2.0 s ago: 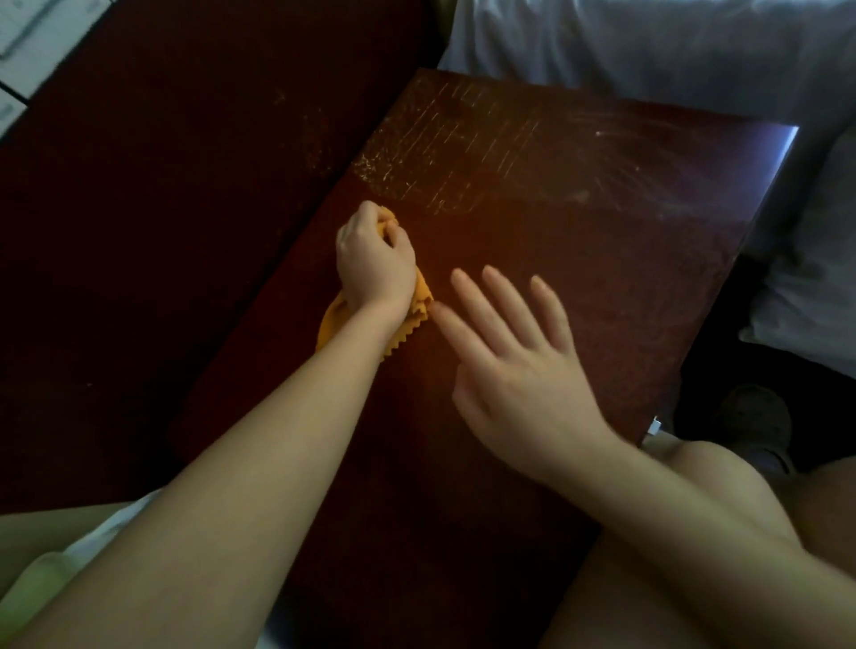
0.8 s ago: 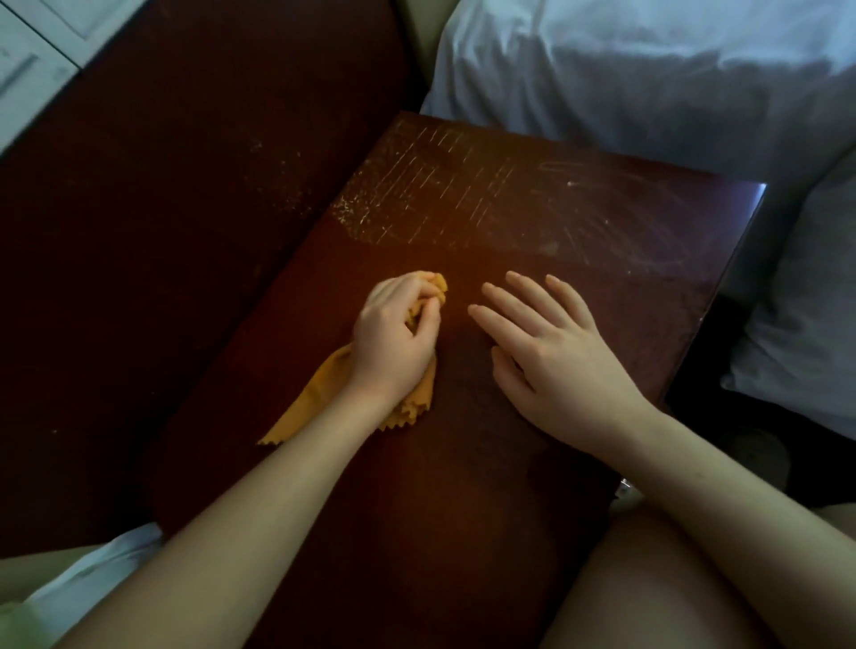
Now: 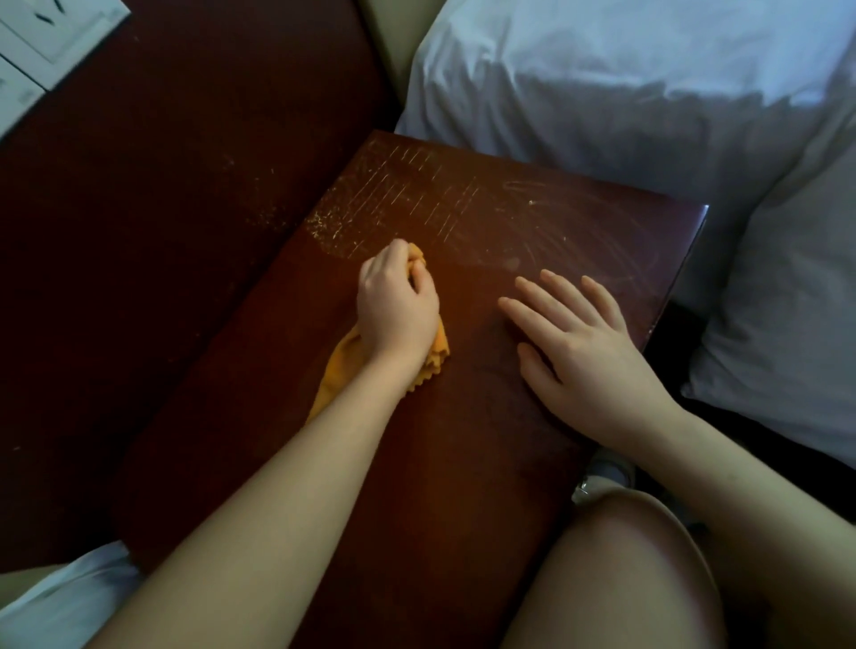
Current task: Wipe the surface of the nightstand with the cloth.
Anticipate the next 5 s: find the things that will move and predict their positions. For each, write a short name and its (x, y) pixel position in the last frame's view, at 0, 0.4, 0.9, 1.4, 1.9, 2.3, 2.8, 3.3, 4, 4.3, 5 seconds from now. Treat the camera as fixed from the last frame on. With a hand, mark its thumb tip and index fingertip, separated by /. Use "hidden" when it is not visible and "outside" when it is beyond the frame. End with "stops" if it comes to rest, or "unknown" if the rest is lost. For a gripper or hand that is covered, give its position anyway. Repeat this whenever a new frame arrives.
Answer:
orange cleaning cloth: (401, 341) (400, 372) (408, 382) (433, 377) (439, 358) (422, 362) (420, 365) (445, 389) (465, 380) (497, 340) (500, 339)
left hand: (412, 262)/(419, 262) (455, 291)/(459, 289) (474, 315)/(479, 318) (505, 299)/(505, 293) (488, 274)/(491, 278) (465, 281)/(473, 281) (465, 290)/(473, 290) (517, 321)/(524, 324) (542, 316)/(548, 318) (565, 266)/(569, 268) (579, 270)/(584, 271)
right hand: (524, 344)/(505, 301) (524, 339)/(507, 290) (533, 325)/(521, 265) (535, 331)/(517, 279) (568, 335)/(549, 283) (558, 352)/(534, 294) (578, 368)/(541, 307) (601, 359)/(569, 301) (641, 368)/(610, 308) (620, 356)/(589, 303) (650, 344)/(609, 311)

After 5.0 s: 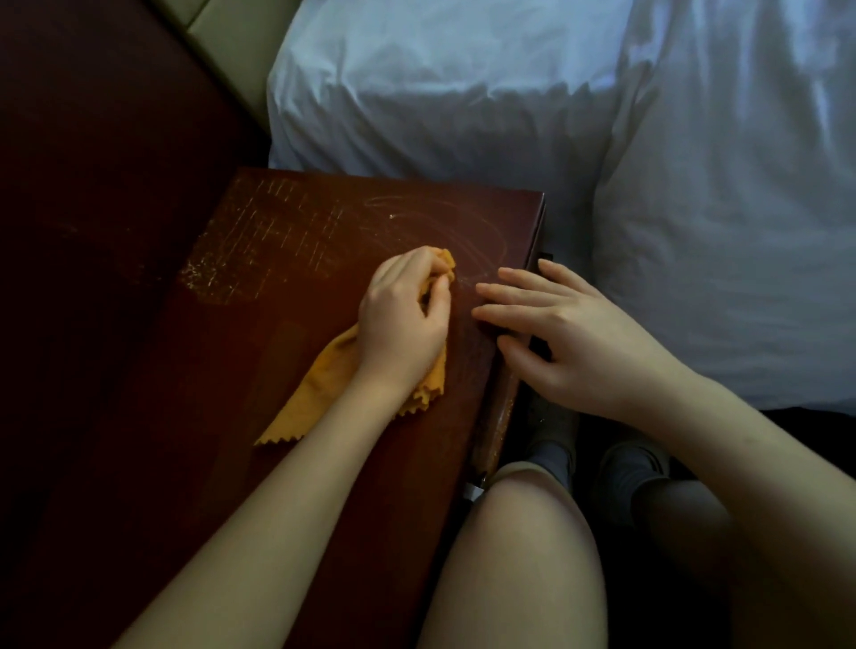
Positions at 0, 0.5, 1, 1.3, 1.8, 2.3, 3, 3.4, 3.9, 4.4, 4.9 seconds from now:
orange cleaning cloth: (377, 359) (375, 366) (389, 405) (428, 350) (382, 397) (279, 469) (168, 412) (171, 391) (184, 377) (158, 418) (167, 364)
left hand: (438, 276)/(444, 276) (427, 275)/(434, 276) (457, 324)/(465, 322) (493, 269)/(495, 272) (436, 312)/(444, 308) (344, 388)/(355, 377) (175, 342)/(184, 334) (199, 322)/(212, 314) (182, 309)/(192, 307) (198, 347)/(208, 340) (173, 301)/(182, 294)
right hand: (499, 339)/(466, 312) (514, 327)/(487, 304) (527, 331)/(505, 323) (546, 343)/(545, 272) (507, 368)/(496, 293) (418, 407)/(409, 329) (325, 460)/(337, 394) (327, 458)/(339, 397) (331, 458)/(326, 393) (332, 458)/(340, 399) (330, 459)/(338, 396)

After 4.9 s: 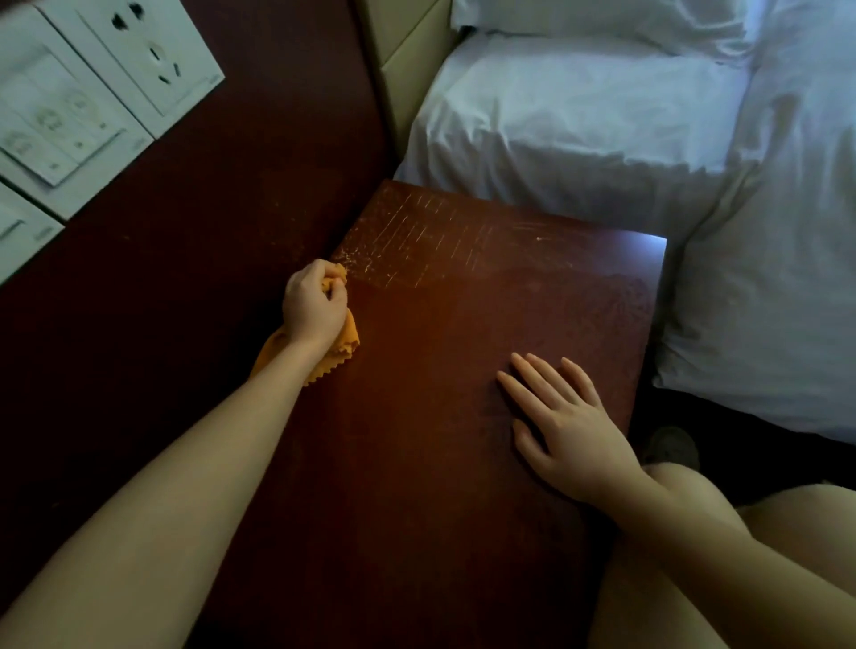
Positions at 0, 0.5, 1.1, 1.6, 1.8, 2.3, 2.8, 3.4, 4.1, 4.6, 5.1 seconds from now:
orange cleaning cloth: (314, 335) (313, 315) (316, 308) (316, 314) (321, 303) (323, 303) (320, 305) (329, 303) (337, 302) (336, 301) (330, 318)
left hand: (333, 279)/(339, 275) (325, 261)/(328, 256) (328, 256)/(335, 250) (332, 263)/(339, 256) (332, 251)/(331, 233) (333, 253)/(333, 233) (332, 258)/(329, 236) (338, 254)/(335, 232) (355, 251)/(354, 233) (354, 250)/(350, 231) (337, 264)/(334, 245)

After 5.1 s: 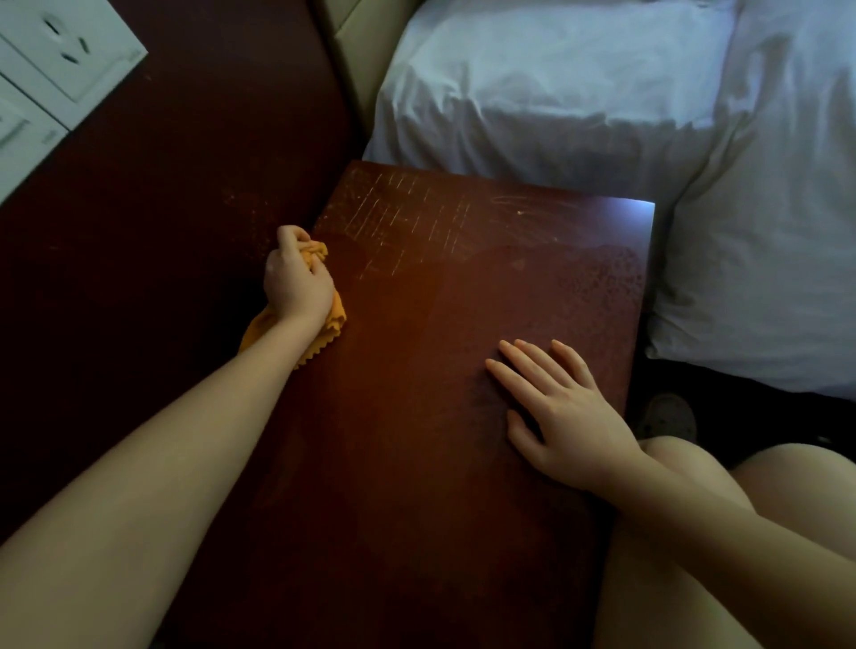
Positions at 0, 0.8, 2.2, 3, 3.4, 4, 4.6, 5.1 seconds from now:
orange cleaning cloth: (305, 314) (324, 351) (341, 366) (367, 343) (346, 342) (344, 327) (353, 319) (345, 334)
left hand: (307, 257)/(301, 236) (353, 289)/(352, 272) (356, 301)/(357, 280) (378, 272)/(375, 252) (348, 277)/(342, 257) (349, 265)/(346, 244) (357, 259)/(353, 240) (354, 271)/(352, 253)

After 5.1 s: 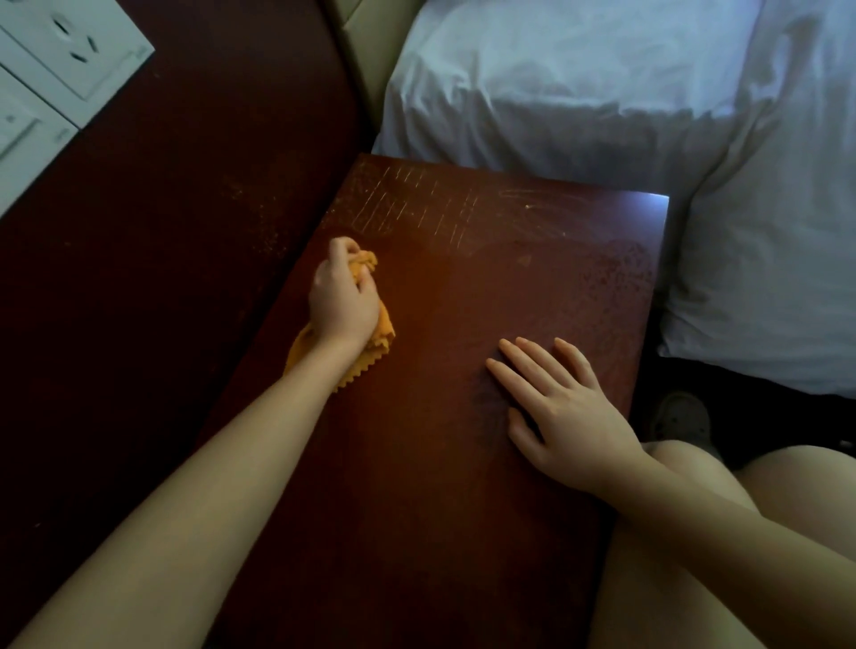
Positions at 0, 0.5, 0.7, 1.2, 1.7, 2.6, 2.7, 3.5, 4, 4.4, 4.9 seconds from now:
orange cleaning cloth: (350, 328) (340, 341) (340, 322) (373, 347) (420, 342) (476, 332) (502, 348) (550, 338) (582, 328) (581, 290) (573, 332)
left hand: (360, 265)/(358, 248) (386, 286)/(385, 267) (340, 263)/(333, 243) (408, 280)/(408, 263) (465, 274)/(462, 258) (505, 261)/(505, 242) (544, 276)/(544, 256) (603, 274)/(600, 254) (643, 266)/(645, 247) (638, 220)/(637, 202) (622, 258)/(621, 236)
right hand: (510, 407)/(494, 364) (511, 407)/(496, 362) (509, 408)/(495, 363) (510, 408)/(497, 358) (510, 406)/(496, 359) (587, 367)/(563, 316) (604, 365)/(588, 306) (637, 347)/(646, 271) (651, 341)/(651, 276) (669, 333)/(674, 269) (671, 308)/(648, 282)

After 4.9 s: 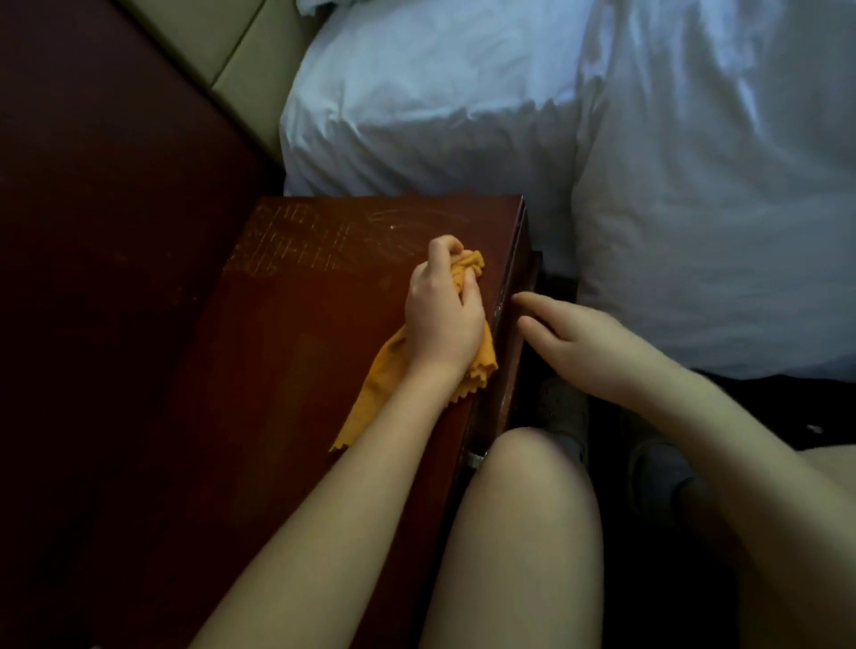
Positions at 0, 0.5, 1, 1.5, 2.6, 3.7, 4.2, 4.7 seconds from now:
orange cleaning cloth: (428, 351) (427, 407) (247, 541) (202, 462) (312, 470) (316, 357) (311, 360) (329, 348)
left hand: (467, 269)/(461, 248) (368, 301)/(351, 263) (250, 516)/(269, 459) (140, 512)/(151, 504) (273, 381)/(275, 358) (379, 292)/(386, 270) (376, 304)/(384, 280) (398, 303)/(406, 277)
right hand: (513, 316)/(506, 288) (439, 373)/(414, 389) (212, 407)/(151, 439) (156, 361)/(146, 331) (334, 364)/(326, 325) (442, 295)/(428, 263) (454, 281)/(442, 249) (471, 291)/(456, 256)

